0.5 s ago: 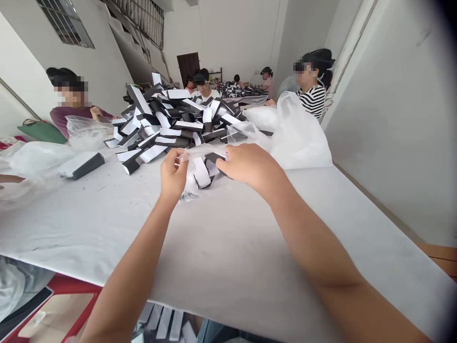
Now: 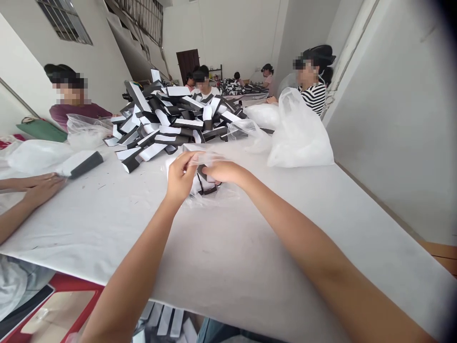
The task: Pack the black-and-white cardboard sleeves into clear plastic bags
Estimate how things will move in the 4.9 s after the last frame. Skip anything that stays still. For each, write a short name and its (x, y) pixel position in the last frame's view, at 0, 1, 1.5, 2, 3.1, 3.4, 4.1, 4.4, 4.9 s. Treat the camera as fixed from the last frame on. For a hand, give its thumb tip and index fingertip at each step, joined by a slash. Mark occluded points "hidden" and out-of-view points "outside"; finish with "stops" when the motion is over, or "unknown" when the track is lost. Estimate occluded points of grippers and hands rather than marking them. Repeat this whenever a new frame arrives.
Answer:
clear plastic bag of sleeves: (196, 171) (196, 169) (197, 169) (197, 167) (197, 167) (196, 167) (189, 173) stops
stack of black-and-white sleeves: (208, 171) (217, 165) (216, 164) hidden (218, 163) (218, 165) (210, 168) stops
left hand: (198, 156)/(206, 156) (207, 166)/(213, 167) (207, 168)/(212, 168) (208, 170)/(213, 170) (205, 171)/(210, 172) (204, 169)/(208, 170) (191, 184)/(192, 187) (199, 195)/(198, 191) (158, 204)/(174, 191)
right hand: (205, 169)/(206, 167) (217, 173)/(216, 167) (220, 173)/(220, 162) unknown

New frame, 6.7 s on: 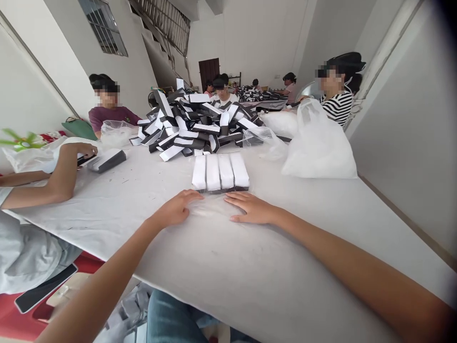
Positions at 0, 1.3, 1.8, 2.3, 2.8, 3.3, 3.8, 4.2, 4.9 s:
left hand: (184, 210)/(202, 198) (205, 198)/(216, 197) (197, 198)/(209, 191) (186, 211)/(201, 196) (209, 188)/(216, 189) (216, 201)/(225, 193) (217, 201)/(224, 191) (193, 193)/(202, 192) (189, 196)/(187, 182)
right hand: (230, 219)/(223, 198) (238, 193)/(232, 201) (237, 191)/(230, 203) (239, 211)/(232, 192) (236, 189)/(224, 187) (238, 204)/(230, 191) (240, 208)/(229, 190) (251, 187)/(243, 188) (263, 192)/(261, 176)

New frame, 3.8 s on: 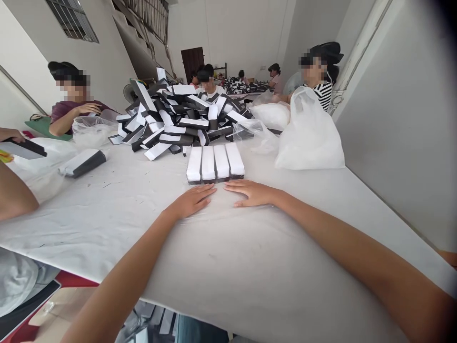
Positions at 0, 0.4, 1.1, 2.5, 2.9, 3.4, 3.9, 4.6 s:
left hand: (211, 201)/(217, 190) (185, 194)/(194, 193) (181, 198)/(177, 183) (187, 183)/(191, 181) (190, 186)/(192, 185) (187, 194)/(191, 190) (211, 204)/(216, 190) (193, 198)/(194, 188)
right hand: (235, 207)/(223, 188) (245, 184)/(237, 185) (257, 187)/(254, 171) (249, 176)/(245, 179) (246, 180)/(247, 183) (250, 186)/(248, 187) (234, 200)/(224, 190) (248, 192)/(240, 179)

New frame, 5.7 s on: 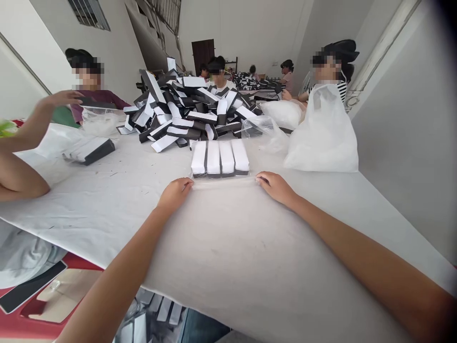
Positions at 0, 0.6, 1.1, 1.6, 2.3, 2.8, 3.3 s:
left hand: (192, 183)/(194, 187) (211, 194)/(219, 185) (203, 194)/(207, 187) (188, 187)/(193, 187) (186, 186)/(184, 189) (223, 202)/(229, 188) (211, 198)/(215, 186)
right hand: (259, 179)/(255, 183) (247, 190)/(237, 181) (254, 188)/(244, 180) (263, 181)/(256, 181) (261, 180)/(265, 185) (262, 180)/(262, 180) (242, 196)/(231, 188)

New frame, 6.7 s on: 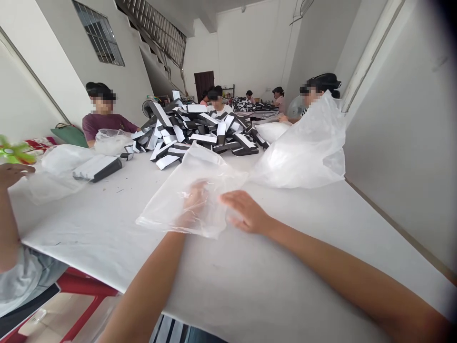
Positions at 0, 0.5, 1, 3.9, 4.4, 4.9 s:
empty clear plastic bag: hidden (204, 199) (211, 201) (212, 188) stops
right hand: (229, 217)/(219, 200) (258, 176)/(252, 178) (267, 176)/(265, 179) unknown

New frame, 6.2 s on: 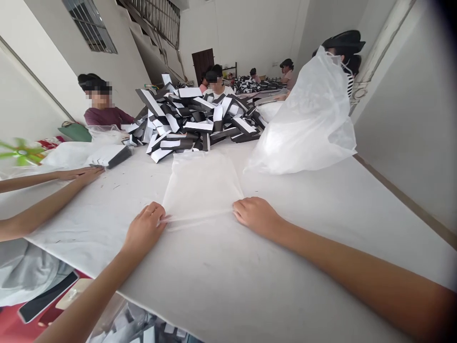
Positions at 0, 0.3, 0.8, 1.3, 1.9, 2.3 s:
empty clear plastic bag: (203, 189) (199, 193) (201, 197) (200, 199) (220, 192) (217, 195)
left hand: (164, 218)/(162, 223) (153, 229)/(161, 217) (154, 239)/(165, 217) (157, 214)/(165, 203) (196, 225)/(205, 206) (162, 243)/(164, 217)
right hand: (241, 211)/(241, 218) (249, 209)/(240, 209) (257, 227)/(228, 214) (241, 214)/(235, 212) (243, 204)/(236, 192) (242, 208)/(235, 194)

